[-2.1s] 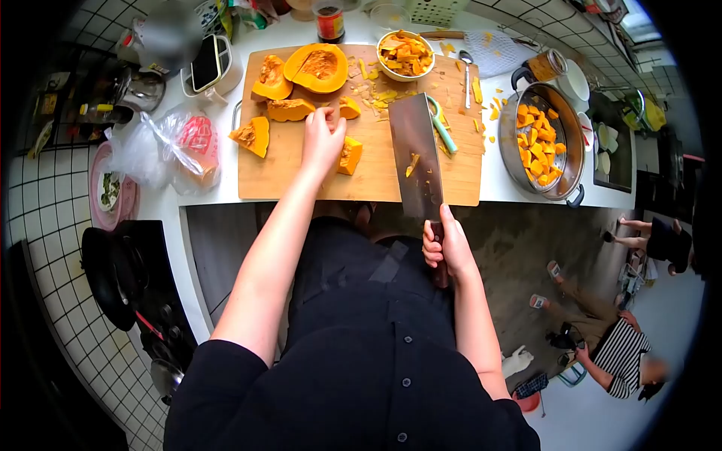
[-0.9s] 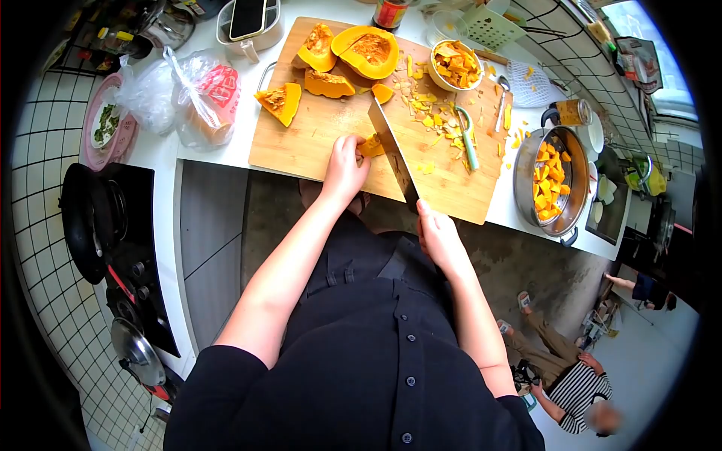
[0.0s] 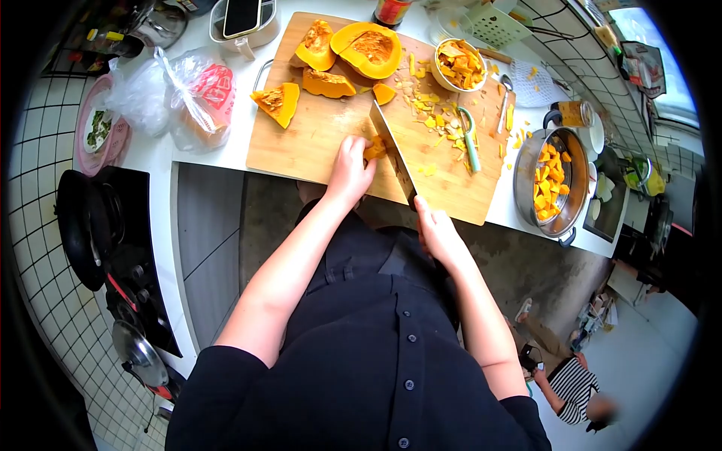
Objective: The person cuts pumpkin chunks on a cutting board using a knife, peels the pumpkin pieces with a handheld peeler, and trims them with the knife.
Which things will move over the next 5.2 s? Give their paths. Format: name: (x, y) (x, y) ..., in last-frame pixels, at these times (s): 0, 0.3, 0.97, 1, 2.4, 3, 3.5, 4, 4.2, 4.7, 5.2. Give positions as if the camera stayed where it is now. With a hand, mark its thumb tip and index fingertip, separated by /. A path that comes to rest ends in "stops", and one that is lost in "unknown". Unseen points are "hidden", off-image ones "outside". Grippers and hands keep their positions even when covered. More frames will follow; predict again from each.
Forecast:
steel cleaver with dark wooden handle: (395, 156) (385, 142) (436, 146) (436, 145) (505, 120) (501, 115) (499, 122) stops
mint green handheld peeler: (469, 139) (469, 139) (469, 139) (469, 139) (469, 139) (469, 139) (477, 125) (410, 146) (449, 137) (462, 147) (476, 154)
small orange pumpkin chunk: (373, 148) (373, 150) (348, 142) (349, 141) (365, 129) (380, 147) (379, 137) (380, 132) (390, 129) (433, 136) (457, 136)
left hand: (373, 158)/(366, 147) (372, 161)/(366, 150) (353, 148)/(342, 132) (355, 145)/(344, 130) (348, 119)/(364, 117) (379, 127)/(390, 137) (376, 123)/(386, 121) (392, 145)/(386, 124) (394, 143)/(388, 121) (448, 147)/(434, 136) (462, 152)/(455, 124)
right hand: (417, 199)/(422, 232) (405, 185)/(410, 216) (459, 198)/(449, 230) (462, 197)/(451, 230) (499, 157)/(507, 168) (482, 150)/(494, 150) (474, 139)/(479, 142) (427, 165)/(418, 170) (442, 160)/(439, 157) (466, 167)/(463, 168) (476, 167)/(473, 175)

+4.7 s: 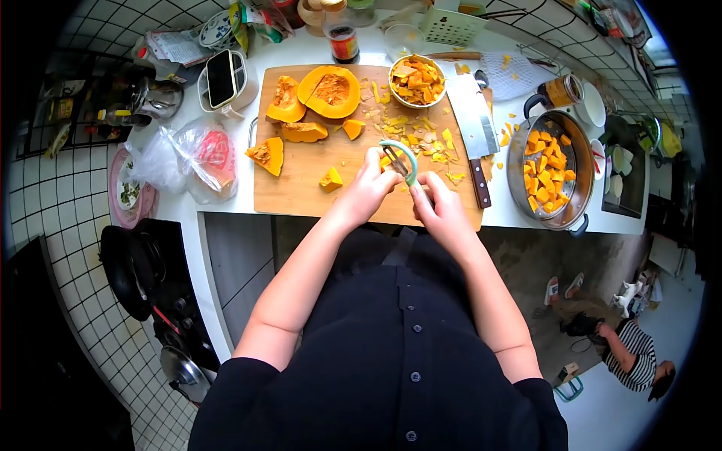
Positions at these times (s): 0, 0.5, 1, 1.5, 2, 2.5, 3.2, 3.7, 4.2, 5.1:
mint green handheld peeler: (408, 171) (444, 167) (417, 175) (419, 172) (419, 180) (420, 190) (411, 179) stops
small orange pumpkin chunk: (386, 165) (394, 165) (395, 176) (400, 185) (394, 184) (405, 195) (393, 191) stops
left hand: (397, 173)/(390, 163) (399, 180)/(392, 153) (390, 161)/(399, 170) (395, 176)/(401, 191) (392, 171)/(392, 186) (403, 195)/(385, 209) (393, 192)/(402, 196) (395, 192)/(397, 195) (386, 193)/(392, 204) (385, 201)/(393, 198)
right hand: (413, 190)/(415, 190) (445, 180)/(447, 187) (416, 195)/(419, 197) (419, 190)/(428, 194) (421, 200)/(429, 204) (423, 209)/(438, 204) (412, 198)/(431, 191) (413, 196)/(427, 182) (416, 191)/(432, 182) (408, 195)/(427, 191)

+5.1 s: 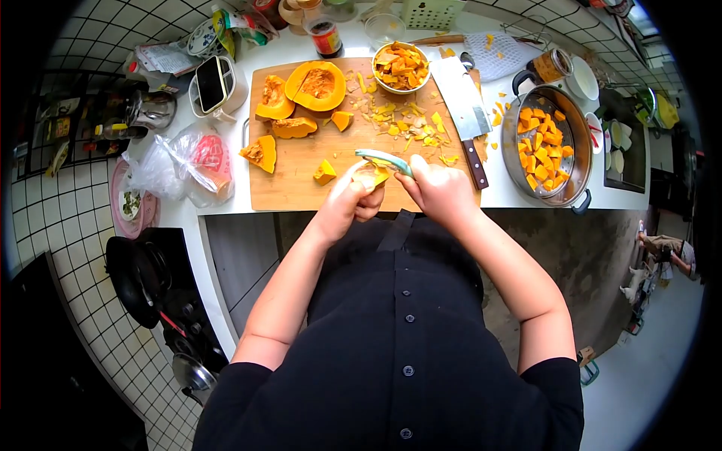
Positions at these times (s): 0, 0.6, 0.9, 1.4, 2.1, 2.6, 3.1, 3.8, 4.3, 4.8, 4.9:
mint green handheld peeler: (395, 161) (429, 149) (414, 156) (397, 165) (392, 177) (391, 189) (443, 136) (392, 173) (389, 169) stops
small orange pumpkin chunk: (373, 175) (367, 168) (370, 166) (364, 166) (370, 182) (373, 186) (380, 203) (373, 176) (367, 175) stops
left hand: (369, 181)/(380, 179) (360, 173)/(369, 165) (355, 157)/(372, 163) (378, 172)/(375, 167) (390, 196)/(391, 180) (387, 203)/(388, 199) (398, 228)/(392, 217) (390, 185)/(378, 171) (388, 184)/(376, 167) stops
right hand: (396, 177)/(415, 171) (427, 164)/(433, 162) (410, 182)/(414, 177) (394, 189)/(397, 183) (402, 195)/(411, 188) (402, 203)/(418, 196) (446, 155)/(454, 153) (394, 195)/(405, 195) (388, 192)/(400, 194) (384, 190)/(400, 191) (388, 186)/(405, 187)

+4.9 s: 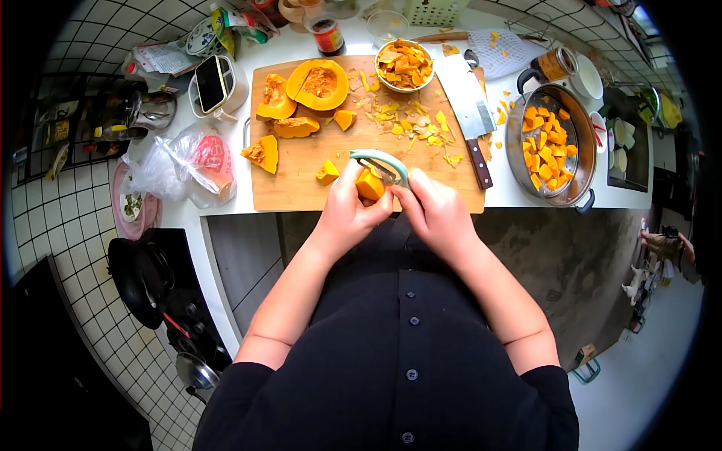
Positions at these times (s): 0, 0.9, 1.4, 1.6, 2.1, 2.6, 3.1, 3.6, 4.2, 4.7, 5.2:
mint green handheld peeler: (391, 169) (396, 171) (395, 170) (395, 173) (394, 176) (386, 169) (383, 164) (378, 160) (375, 157) (373, 163) (373, 165)
small orange pumpkin chunk: (370, 183) (365, 173) (372, 173) (372, 175) (370, 175) (362, 170) (360, 167) (357, 166) (358, 166) (360, 174) (360, 175)
left hand: (389, 191)/(383, 168) (348, 158)/(368, 162) (359, 161)/(374, 164) (357, 163)/(374, 166) (366, 169)/(375, 161) (364, 169)/(365, 157) (366, 169)/(359, 158) (367, 164)/(355, 160) (364, 162)/(355, 160) (354, 161)/(366, 167) (358, 166)/(364, 170)
right hand: (393, 190)/(410, 190) (397, 198)/(399, 191) (392, 200)/(396, 192) (394, 203)/(396, 197) (391, 204)/(403, 196) (381, 197)/(398, 187) (377, 192)/(396, 182) (376, 186)/(396, 172) (377, 183)/(397, 174) stops

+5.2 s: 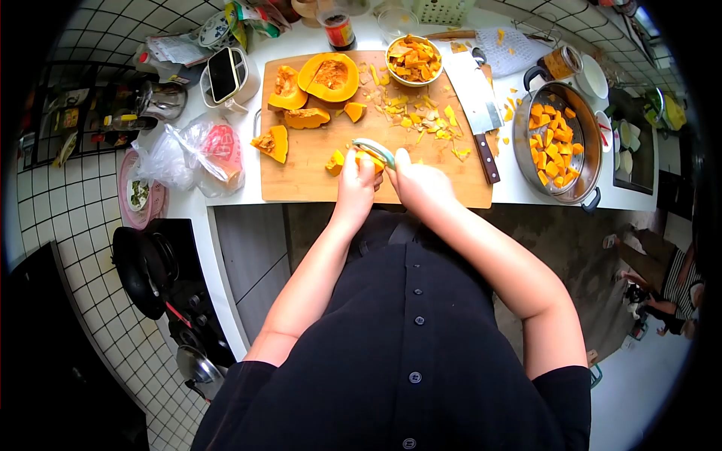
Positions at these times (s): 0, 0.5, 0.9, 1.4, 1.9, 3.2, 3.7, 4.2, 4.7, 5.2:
mint green handheld peeler: (382, 153) (452, 145) (420, 129) (426, 122) (405, 137) (402, 141) (396, 139) (389, 138) (387, 143) (447, 122)
small orange pumpkin chunk: (370, 162) (359, 166) (361, 137) (361, 147) (368, 141) (382, 155) (376, 155) (369, 149) (368, 152) (352, 165)
left hand: (368, 153)/(374, 158) (350, 159)/(363, 165) (350, 126)/(362, 134) (358, 143)/(366, 135) (363, 143)/(372, 136) (381, 151)/(390, 152) (375, 156)/(384, 151) (371, 153)/(370, 147) (370, 155)/(365, 158) (350, 169)/(360, 166)
right hand: (390, 172)/(404, 168) (448, 161)/(459, 166) (418, 147)/(421, 140) (426, 137)/(430, 110) (405, 163)/(404, 155) (407, 160)/(419, 157) (400, 160)/(413, 157) (386, 157)/(400, 157) (382, 160)/(396, 161) (443, 133)/(451, 146)

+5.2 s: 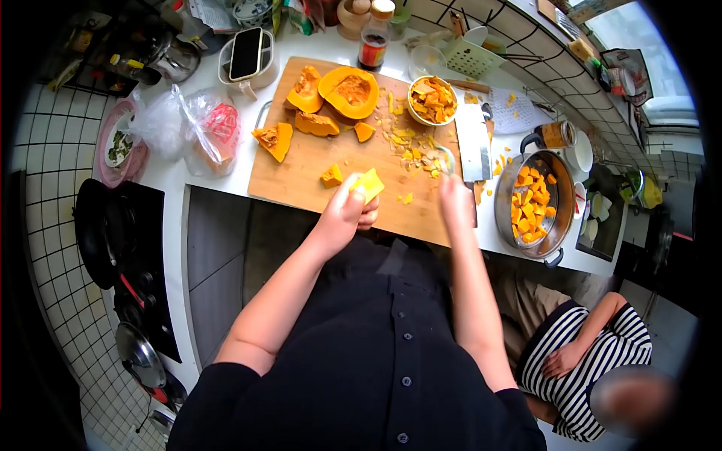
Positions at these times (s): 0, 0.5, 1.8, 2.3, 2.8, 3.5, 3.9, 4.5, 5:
mint green handheld peeler: (449, 166) (413, 182) (392, 162) (431, 155) (429, 153) (406, 166) (406, 171) (444, 176) (440, 192)
small orange pumpkin chunk: (368, 185) (372, 172) (377, 166) (379, 167) (392, 162) (384, 159) (384, 169) (369, 164) (366, 171)
left hand: (366, 189)/(374, 188) (363, 169)/(377, 165) (376, 166)/(377, 166) (375, 173)/(381, 165) (389, 153)/(398, 162) (392, 160)/(390, 155) (388, 167)/(384, 168) (372, 166)/(369, 158) (371, 177)/(368, 160)
right hand: (443, 175)/(446, 188) (409, 200)/(415, 201) (394, 179)/(407, 179) (422, 174)/(424, 173) (405, 169)/(406, 175) (395, 190)/(402, 197) (400, 192)/(406, 198) (446, 191)/(453, 192) (467, 191)/(479, 182)

